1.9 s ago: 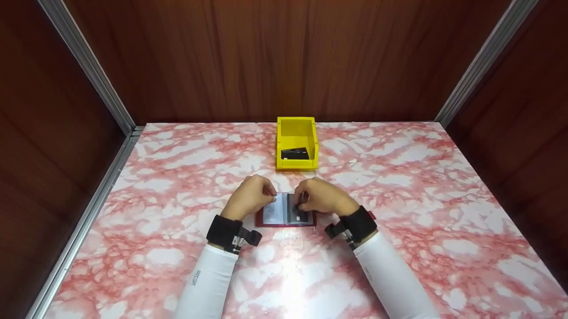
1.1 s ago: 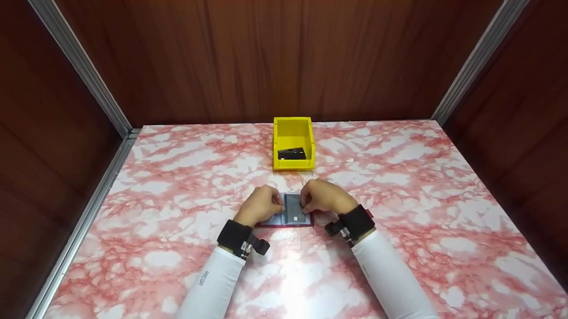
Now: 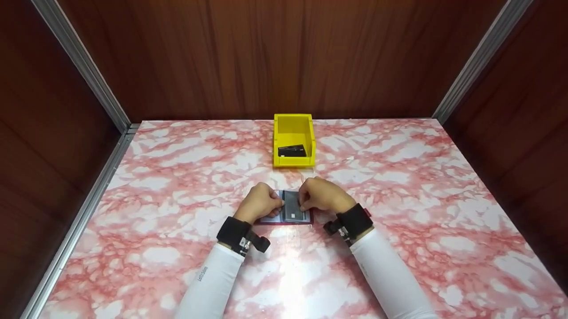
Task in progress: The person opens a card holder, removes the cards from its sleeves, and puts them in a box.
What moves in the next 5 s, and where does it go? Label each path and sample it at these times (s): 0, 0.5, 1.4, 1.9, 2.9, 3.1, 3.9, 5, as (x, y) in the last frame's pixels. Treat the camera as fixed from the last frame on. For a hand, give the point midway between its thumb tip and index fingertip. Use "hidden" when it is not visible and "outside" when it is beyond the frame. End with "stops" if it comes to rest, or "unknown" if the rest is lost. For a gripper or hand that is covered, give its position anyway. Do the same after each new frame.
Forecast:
black chip card: (293, 206) (291, 206) (289, 206) (284, 205) (288, 206) (286, 206) (284, 204) (280, 203)

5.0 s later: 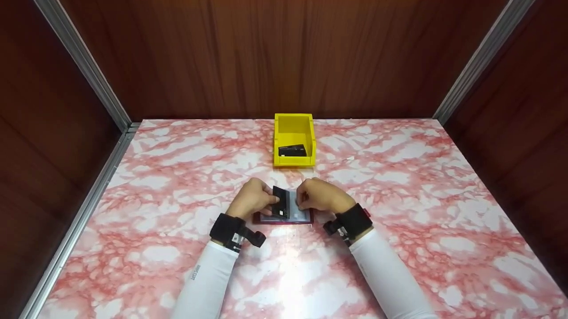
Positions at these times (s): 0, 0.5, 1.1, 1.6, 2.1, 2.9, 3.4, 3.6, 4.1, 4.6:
black chip card: (280, 202) (281, 201) (278, 192) (278, 180) (289, 153) (297, 148) (298, 151) (298, 151) (292, 150) (292, 150)
left hand: (280, 197) (282, 195) (278, 186) (279, 170) (290, 145) (299, 139) (303, 145) (301, 146) (294, 140) (280, 145)

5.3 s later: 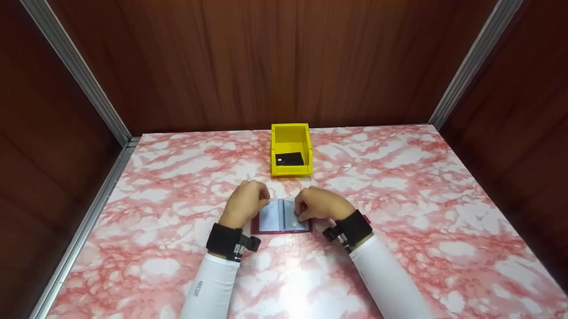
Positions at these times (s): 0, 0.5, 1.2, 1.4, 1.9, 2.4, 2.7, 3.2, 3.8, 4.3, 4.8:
left hand: (273, 197) (273, 211) (273, 211) (273, 211) (267, 205) (261, 195) (268, 194) (285, 201) (285, 208) stops
right hand: (303, 215) (305, 214) (295, 212) (292, 212) (282, 208) (279, 219) (289, 209) (308, 207) (307, 213) stops

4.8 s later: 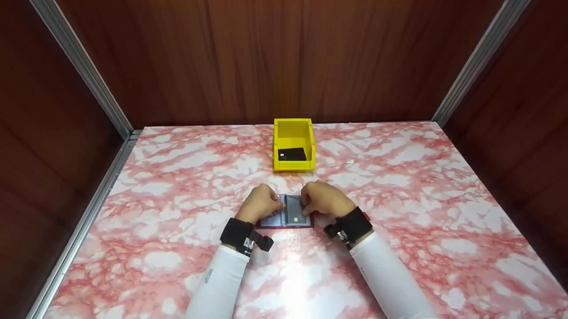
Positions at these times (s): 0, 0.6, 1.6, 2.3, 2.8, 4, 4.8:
black chip card: (296, 210) (292, 209) (288, 208) (285, 208) (285, 208) (281, 206) (278, 201)
left hand: (284, 205) (286, 204) (285, 205) (283, 205) (285, 202) (281, 199) (278, 193)

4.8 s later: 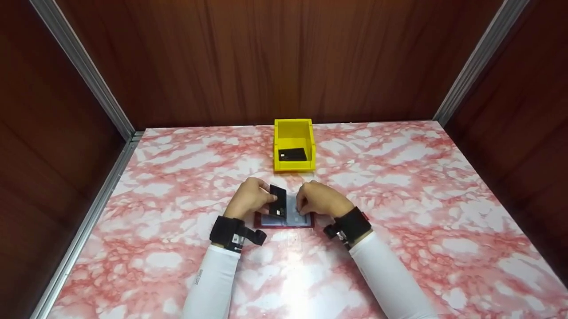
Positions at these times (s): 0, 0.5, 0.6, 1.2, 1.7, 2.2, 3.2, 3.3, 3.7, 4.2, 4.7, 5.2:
black chip card: (278, 201) (267, 187) (267, 182) (279, 165) (289, 152) (294, 148) (299, 155) (300, 154) (300, 155) (300, 154) (293, 154) (293, 154)
left hand: (278, 193) (270, 178) (271, 173) (281, 156) (292, 144) (296, 136) (306, 150) (306, 153) (304, 154) (302, 150) (295, 153) (281, 183)

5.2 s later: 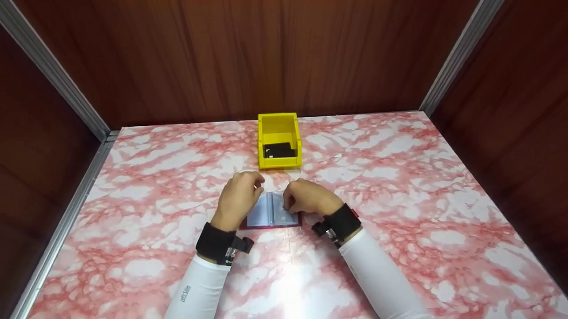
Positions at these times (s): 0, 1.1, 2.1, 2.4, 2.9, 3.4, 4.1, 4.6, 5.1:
left hand: (266, 182) (261, 203) (260, 206) (260, 205) (258, 205) (256, 204) (255, 203) (251, 200) (248, 199)
right hand: (292, 208) (297, 209) (281, 209) (279, 207) (275, 204) (277, 194) (272, 199) (268, 188) (256, 203)

